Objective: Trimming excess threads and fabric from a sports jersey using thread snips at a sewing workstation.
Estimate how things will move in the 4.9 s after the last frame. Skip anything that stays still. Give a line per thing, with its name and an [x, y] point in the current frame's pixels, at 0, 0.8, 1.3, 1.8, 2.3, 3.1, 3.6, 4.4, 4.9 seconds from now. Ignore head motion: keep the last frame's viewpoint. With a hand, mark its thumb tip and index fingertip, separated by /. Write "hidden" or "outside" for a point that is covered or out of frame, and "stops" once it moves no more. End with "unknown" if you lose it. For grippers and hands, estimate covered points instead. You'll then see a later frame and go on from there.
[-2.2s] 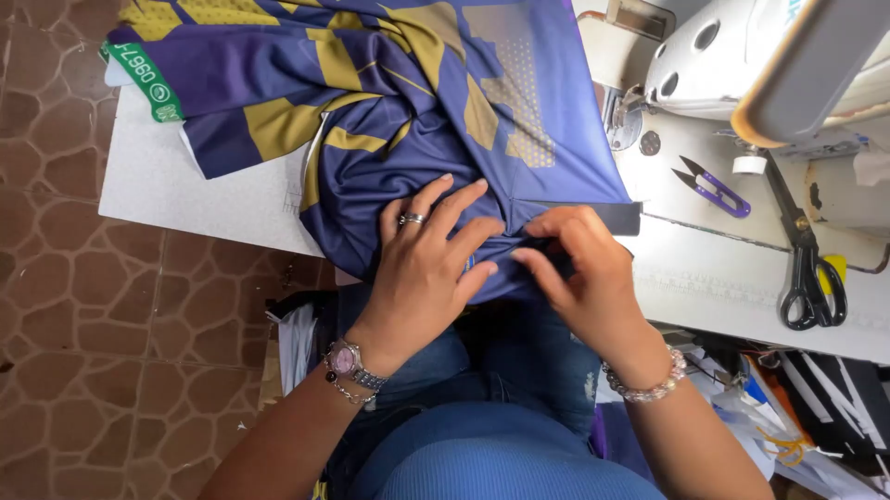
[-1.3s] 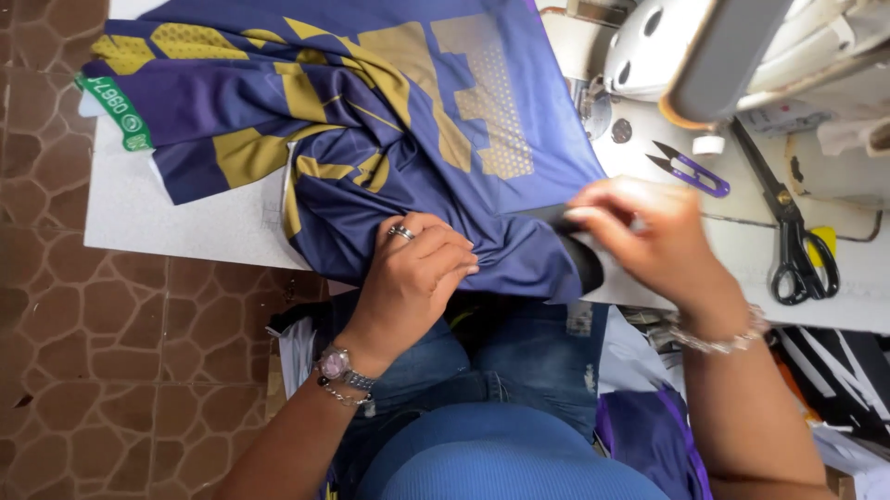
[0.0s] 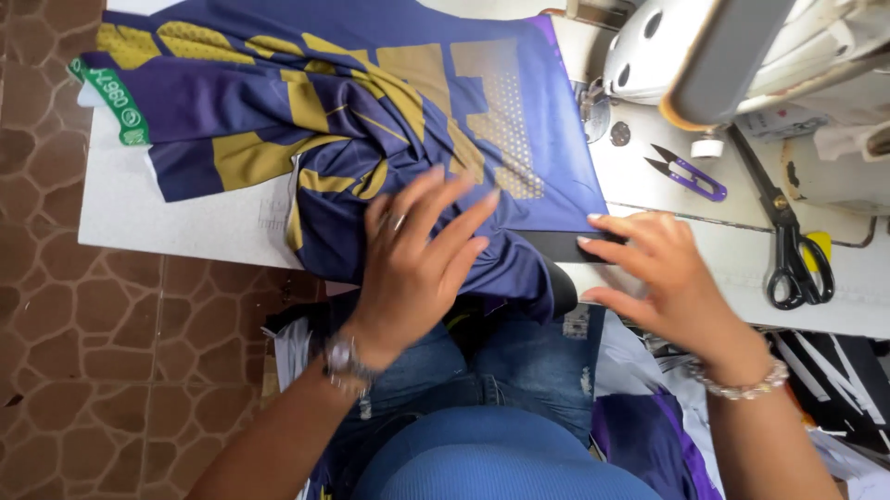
navy and gold sports jersey: [375, 139] [365, 150] [352, 155] [369, 147] [368, 146] [367, 145] [362, 131] [350, 121] [402, 161]
left hand: [485, 235]/[494, 200] [529, 320]/[449, 172] [489, 268]/[473, 183] [501, 270]/[486, 172] [505, 274]/[500, 184] [506, 258]/[479, 185] [473, 218]/[434, 156] [411, 203]/[366, 152] [523, 331]/[530, 329]
right hand: [585, 297]/[583, 247] [592, 244]/[561, 228] [590, 220]/[569, 207] [525, 258]/[516, 252] [530, 258]/[520, 259] [567, 269]/[560, 273] [587, 289]/[592, 307] [673, 267]/[666, 281] [723, 268]/[714, 273]

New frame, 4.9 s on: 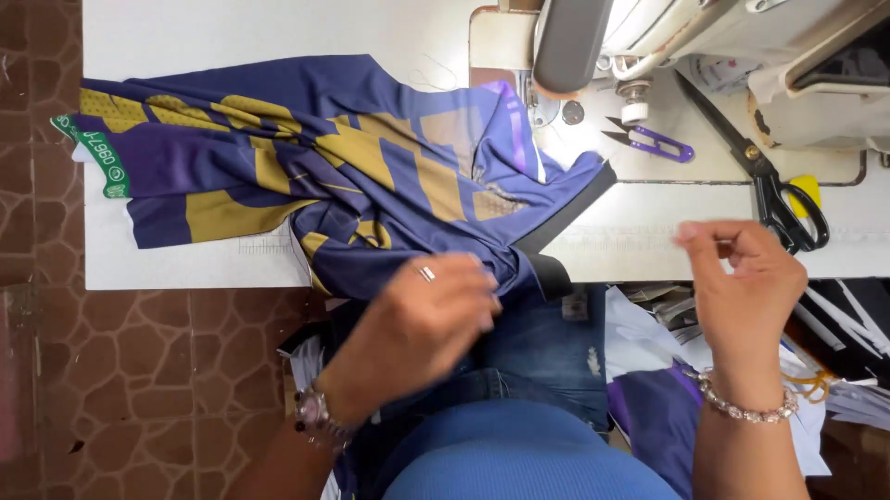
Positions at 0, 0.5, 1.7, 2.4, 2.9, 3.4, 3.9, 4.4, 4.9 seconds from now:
navy and gold sports jersey: [348, 169] [354, 163] [360, 155] [358, 155] [359, 152] stops
left hand: [488, 314]/[494, 310] [486, 272]/[498, 229] [487, 245]/[482, 218] [483, 253]/[494, 209] [484, 240]/[461, 263] [484, 227]/[465, 236] [488, 247]/[496, 228] [472, 240]/[486, 207] [457, 233]/[491, 212]
right hand: [692, 225]/[683, 232] [533, 236]/[534, 239] [537, 250]/[528, 256] [527, 255]/[530, 255] [519, 254]/[532, 256] [518, 255]/[533, 257] [518, 253]/[535, 257] [528, 259]/[502, 248] [532, 261]/[503, 247]

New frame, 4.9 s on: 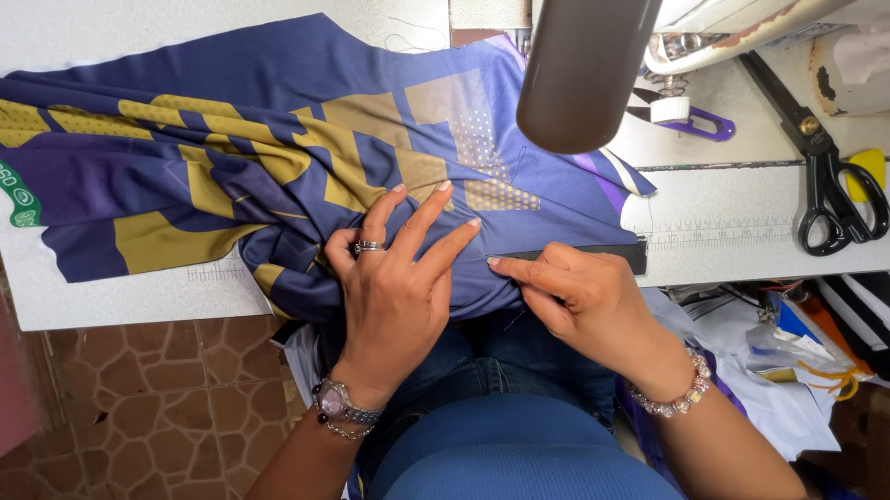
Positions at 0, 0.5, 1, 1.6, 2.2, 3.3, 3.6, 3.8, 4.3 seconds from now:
navy and gold sports jersey: [306, 160] [304, 158] [304, 160] [303, 165] [318, 175] [305, 175] [316, 175] [313, 178] [318, 164]
purple thread snips: [688, 121] [688, 121] [688, 121] [688, 121] [688, 121] [602, 234] [656, 262] [649, 251] [567, 313]
left hand: [438, 253]/[477, 228] [424, 249]/[464, 219] [473, 280]/[473, 238] [474, 288]/[472, 239] [567, 348]/[521, 263] [493, 267]/[509, 263] [529, 270]/[545, 257] [524, 275]/[560, 254] [512, 272]/[551, 233]
right hand: [528, 276]/[494, 265] [531, 280]/[489, 263] [522, 284]/[532, 265] [520, 284]/[535, 267] [579, 270]/[549, 271] [570, 244]/[570, 241] [578, 246]/[636, 280] [593, 230]/[627, 242] [557, 284]/[537, 316]

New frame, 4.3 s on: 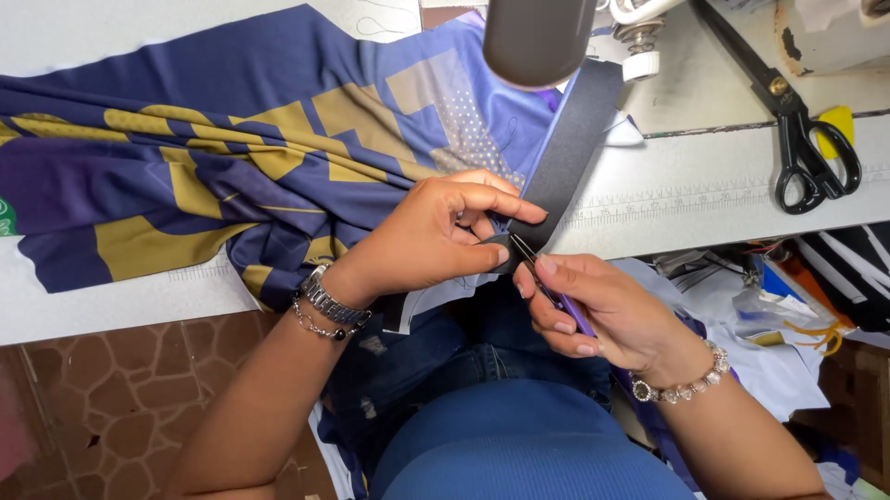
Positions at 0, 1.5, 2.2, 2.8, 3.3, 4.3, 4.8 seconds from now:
purple thread snips: [553, 286] [587, 243] [592, 301] [584, 246] [565, 243] [596, 274] [583, 273]
left hand: [497, 250]/[533, 208] [499, 258]/[534, 224] [481, 253]/[521, 234] [492, 259]/[529, 234] [480, 267]/[533, 246] [515, 269]/[532, 196] [495, 251]/[526, 170]
right hand: [543, 260]/[525, 293] [541, 242]/[568, 262] [578, 253]/[542, 277] [536, 270]/[557, 246] [525, 250]/[580, 268] [543, 265]/[557, 272] [543, 276]/[545, 249]

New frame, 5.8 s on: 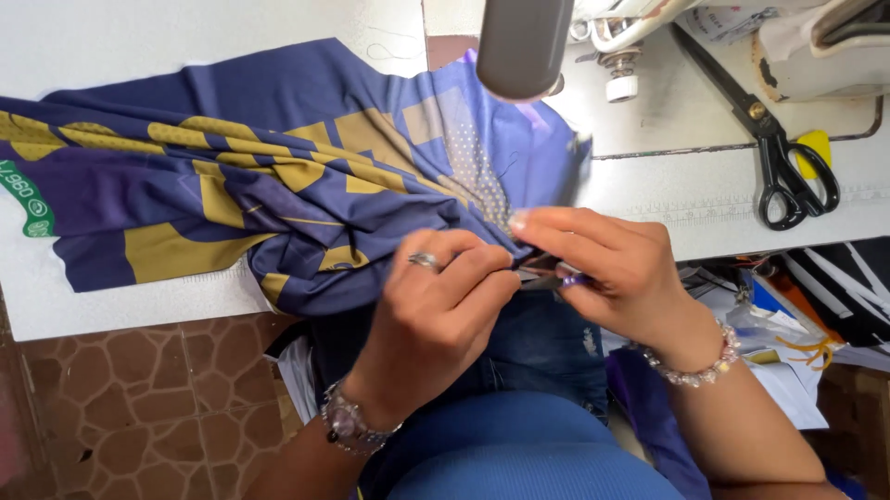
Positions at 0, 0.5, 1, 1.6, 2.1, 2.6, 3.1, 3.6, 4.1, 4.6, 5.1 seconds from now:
navy and gold sports jersey: [317, 178] [323, 165] [324, 165] [325, 167] [335, 174] [335, 175] [334, 176] [334, 180] [333, 179] [333, 182] [342, 187]
purple thread snips: [562, 276] [579, 254] [574, 231] [569, 234] [580, 249] [568, 232] [570, 235] [551, 249] [595, 232] [583, 246] [586, 257]
left hand: [501, 265]/[504, 289] [514, 229]/[515, 245] [514, 223]/[512, 231] [539, 251]/[533, 229] [509, 215]/[513, 222] [503, 205]/[509, 224] [502, 206]/[505, 232] [502, 207]/[505, 236] [510, 205]/[511, 240] [508, 217]/[513, 243] [524, 230]/[525, 258]
right hand: [571, 259]/[518, 229] [528, 240]/[534, 224] [537, 232]/[528, 240] [542, 225]/[538, 217] [529, 242]/[547, 231] [543, 226]/[552, 192] [539, 224]/[552, 193] [565, 232]/[524, 220] [542, 237]/[548, 208] [556, 228]/[548, 233] [545, 251]/[547, 267]

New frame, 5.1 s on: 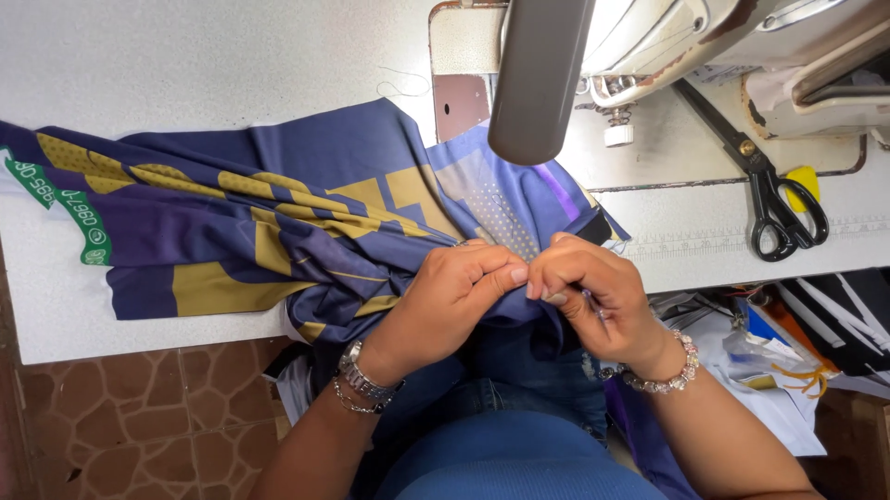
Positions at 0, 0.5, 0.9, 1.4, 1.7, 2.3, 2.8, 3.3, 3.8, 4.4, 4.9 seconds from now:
purple thread snips: [583, 292] [586, 301] [602, 300] [567, 299] [563, 299] [556, 315] [550, 326] [576, 336] [554, 300] stops
left hand: [523, 265]/[524, 292] [510, 263]/[523, 264] [512, 272]/[523, 277] [531, 294]/[507, 298] [512, 298]/[501, 311] [500, 269]/[488, 277] [504, 271]/[493, 279] [495, 273]/[488, 278] [486, 263]/[482, 270] stops
right hand: [543, 287]/[545, 301] [532, 295]/[547, 282] [541, 295]/[543, 264] [545, 275]/[538, 286] [550, 273]/[537, 291] [563, 307]/[543, 306] [544, 283]/[524, 318] [565, 302]/[544, 337] [534, 263]/[532, 304] [527, 270]/[524, 310] [525, 270]/[524, 309]

